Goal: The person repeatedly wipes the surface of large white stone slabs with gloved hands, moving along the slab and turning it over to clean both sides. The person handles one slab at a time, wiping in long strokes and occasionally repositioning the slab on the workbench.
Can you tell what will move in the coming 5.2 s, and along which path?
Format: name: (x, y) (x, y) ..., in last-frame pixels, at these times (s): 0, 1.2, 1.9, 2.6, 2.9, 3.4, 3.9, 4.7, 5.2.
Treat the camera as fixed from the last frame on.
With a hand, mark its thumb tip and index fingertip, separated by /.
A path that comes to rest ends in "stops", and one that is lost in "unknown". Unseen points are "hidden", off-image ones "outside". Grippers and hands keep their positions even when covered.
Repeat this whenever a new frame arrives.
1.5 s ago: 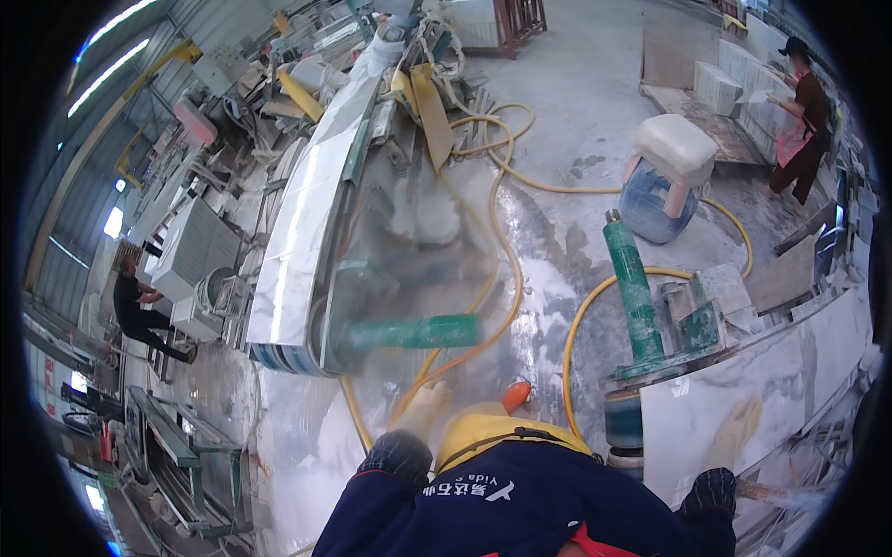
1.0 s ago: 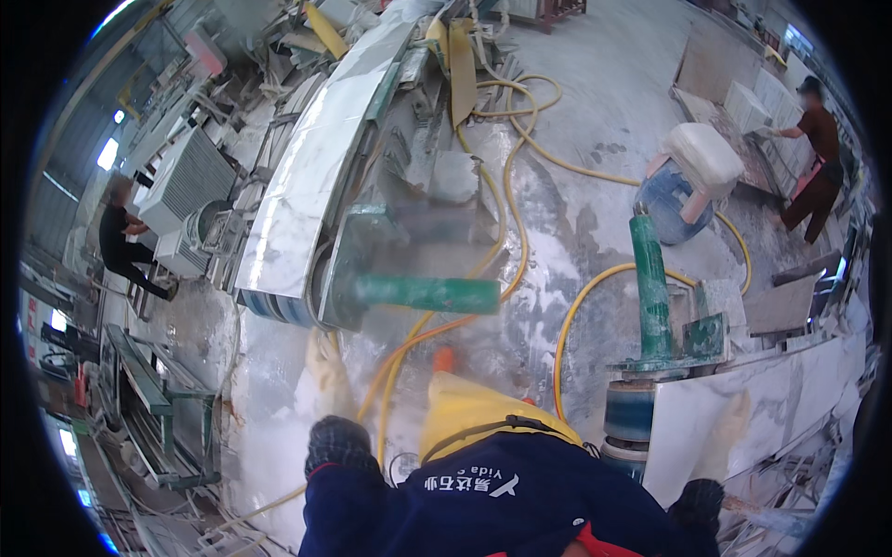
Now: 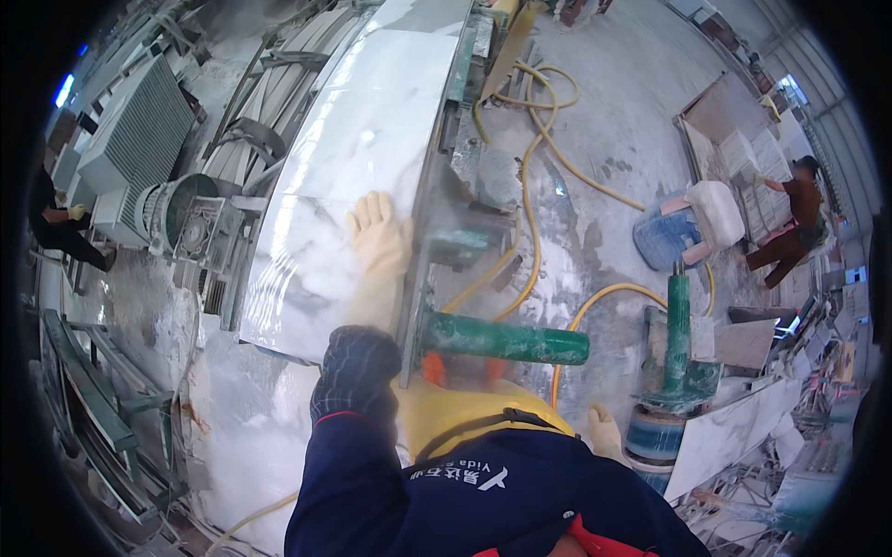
white marble slab with grey veins: (330, 285) (335, 291) (327, 302) (322, 319) (326, 310) (321, 315) (314, 313) (418, 324) (680, 430)
left hand: (406, 221)/(383, 193) (269, 280)/(249, 262) (260, 321)/(242, 300) (269, 370)/(242, 365) (254, 333)/(238, 320) (260, 385)/(250, 378) (291, 368)/(302, 355) (300, 322)/(305, 320) (631, 360)/(622, 361)
right hand: (592, 412)/(591, 407) (590, 396)/(584, 401) (582, 400)/(576, 406) (587, 384)/(583, 386) (597, 379)/(591, 381) (618, 376)/(614, 379) (442, 258)/(434, 245) (487, 381)/(484, 362) (610, 484)/(604, 484)

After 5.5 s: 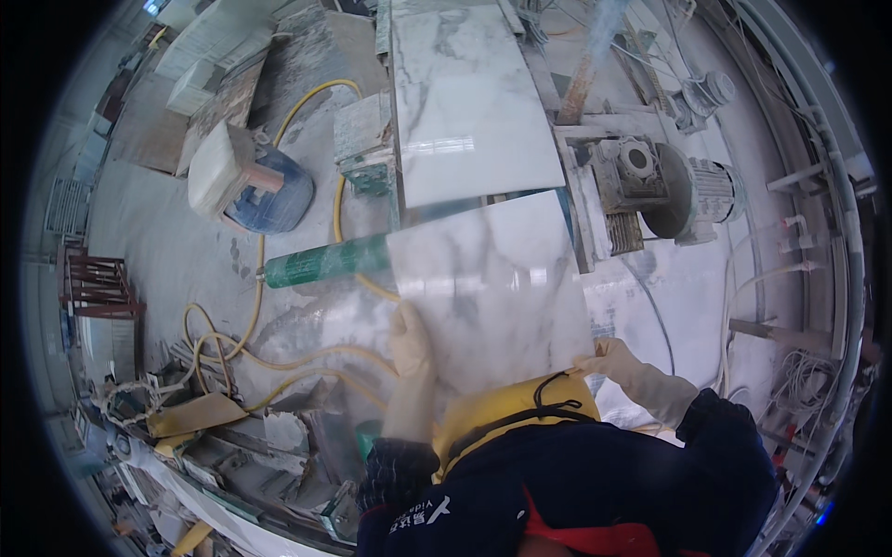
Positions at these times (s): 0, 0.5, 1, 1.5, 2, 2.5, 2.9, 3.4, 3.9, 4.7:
white marble slab with grey veins: (491, 292) (489, 281) (487, 270) (489, 258) (489, 250) (478, 241) (470, 241) (490, 251) (484, 233) (491, 232)
left hand: (405, 303)/(417, 302) (423, 271)/(432, 273) (421, 260)/(432, 264) (420, 252)/(427, 260) (414, 301)/(421, 309) (421, 311)/(430, 317) (417, 324)/(427, 324) (416, 418)/(425, 414) (416, 439)/(422, 433) (432, 449)/(437, 447)
right hand: (575, 363)/(572, 359) (582, 343)/(577, 344) (580, 332)/(575, 334) (577, 325)/(572, 326) (498, 214)/(495, 178) (465, 181)/(464, 148) (467, 176)/(467, 142) (476, 164)/(472, 131) (473, 157)/(469, 126) (472, 144)/(468, 120)

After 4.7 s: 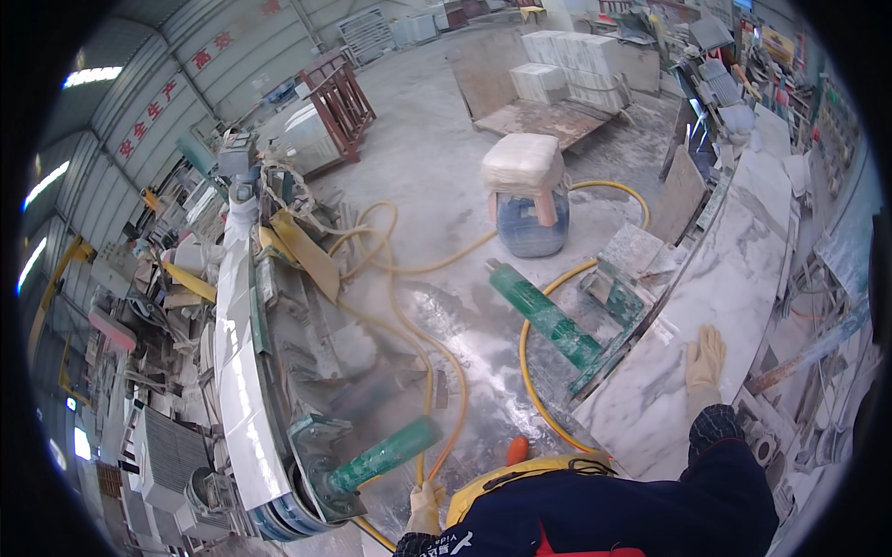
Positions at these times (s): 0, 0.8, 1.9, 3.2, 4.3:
white marble slab with grey veins: (649, 411) (652, 403) (651, 393) (586, 410) (586, 410)
mostly plain white marble slab: (256, 465) (256, 465) (256, 465) (264, 476) (285, 488)
left hand: (429, 481)/(433, 484) (430, 484)/(434, 486) (456, 483)/(460, 483) (290, 433)/(275, 423) (268, 502)/(256, 500)
right hand: (692, 346)/(704, 328) (695, 340)/(706, 323) (685, 356)/(699, 338) (592, 429)/(607, 418) (496, 418)/(502, 408)

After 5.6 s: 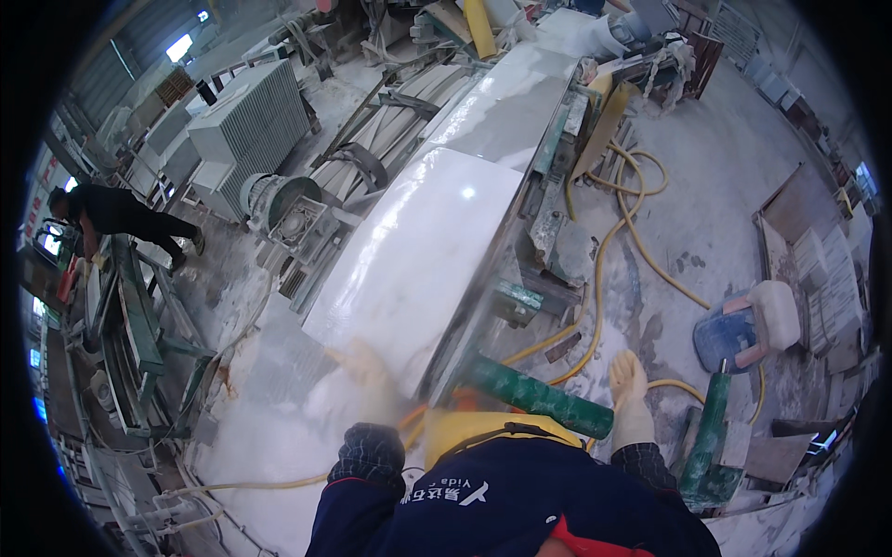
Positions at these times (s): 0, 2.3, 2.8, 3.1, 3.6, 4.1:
mostly plain white marble slab: (383, 309) (365, 341) (595, 396) (657, 505) (638, 553) (645, 554)
left hand: (353, 338)/(323, 348) (378, 326)/(381, 321) (541, 343)/(533, 339) (666, 449)/(655, 451) (670, 508)/(655, 513) (674, 509)/(659, 514)
right hand: (635, 357)/(626, 353) (426, 374)/(435, 376) (587, 486)/(577, 485) outside outside outside

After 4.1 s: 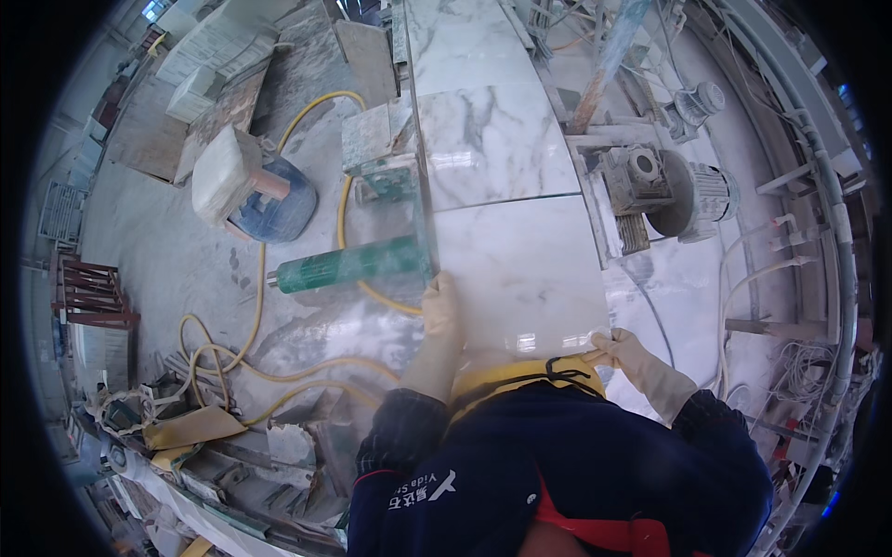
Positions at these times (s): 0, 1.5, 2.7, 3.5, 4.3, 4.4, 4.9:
mostly plain white marble slab: (519, 276) (515, 257) (504, 245) (503, 244) (500, 238) stops
left hand: (445, 274)/(460, 284) (453, 314)/(461, 316) (421, 367)/(427, 363) (419, 435)/(421, 433) (420, 443)/(421, 441) stops
right hand: (594, 337)/(589, 340) (488, 193)/(491, 157) (479, 181)/(485, 147) (480, 169)/(482, 139) (479, 160)/(479, 135) stops

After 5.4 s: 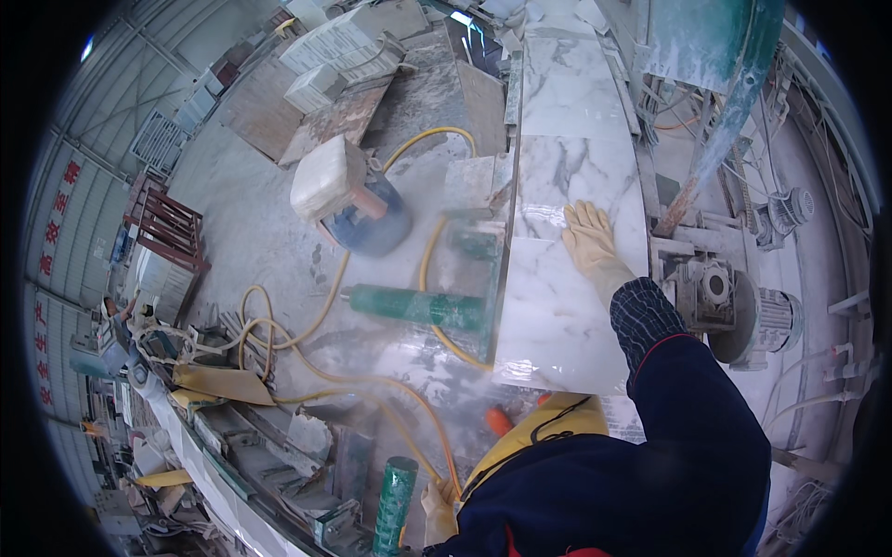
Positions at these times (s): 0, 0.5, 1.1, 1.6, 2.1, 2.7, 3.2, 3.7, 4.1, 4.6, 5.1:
mostly plain white marble slab: hidden hidden hidden (552, 277) (450, 350) (501, 410) (459, 488) outside stops
left hand: (430, 478)/(434, 476) (430, 475)/(434, 474) (427, 476)/(432, 476) (426, 476)/(431, 477) (435, 472)/(437, 471) (474, 514)/(476, 510) outside (342, 553)/(325, 554) (325, 544)/(312, 545) outside outside

